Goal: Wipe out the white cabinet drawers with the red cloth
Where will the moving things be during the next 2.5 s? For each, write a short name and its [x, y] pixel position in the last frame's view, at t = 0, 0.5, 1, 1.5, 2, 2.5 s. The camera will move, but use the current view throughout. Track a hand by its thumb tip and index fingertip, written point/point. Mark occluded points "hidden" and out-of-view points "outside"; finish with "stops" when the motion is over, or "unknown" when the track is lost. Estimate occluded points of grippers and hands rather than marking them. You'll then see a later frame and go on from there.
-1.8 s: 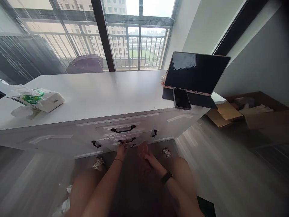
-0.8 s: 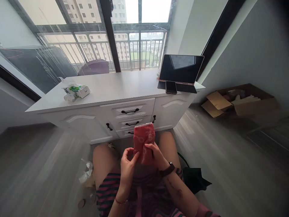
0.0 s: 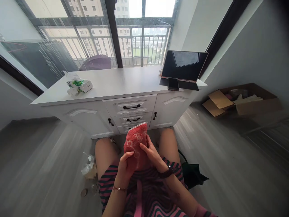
red patterned cloth: [137, 146] [132, 147] [136, 145] [133, 148] [133, 143] hidden
left hand: [134, 152]/[136, 147] [129, 154]/[128, 144] [134, 144]/[131, 139] [133, 144]/[133, 142] [132, 145]/[134, 141] unknown
right hand: [140, 144]/[142, 132] [139, 144]/[138, 134] [140, 145]/[139, 138] [138, 145]/[135, 142] [136, 147]/[135, 141] [140, 142]/[140, 140]

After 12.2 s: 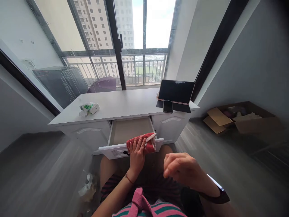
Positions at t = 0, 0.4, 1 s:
red patterned cloth: [142, 143] [153, 145] [121, 147]
left hand: [144, 149]/[146, 139] [155, 150]/[157, 140] [123, 153]/[122, 142]
right hand: [172, 179]/[167, 182] [164, 188]/[158, 171] [155, 150]/[152, 147]

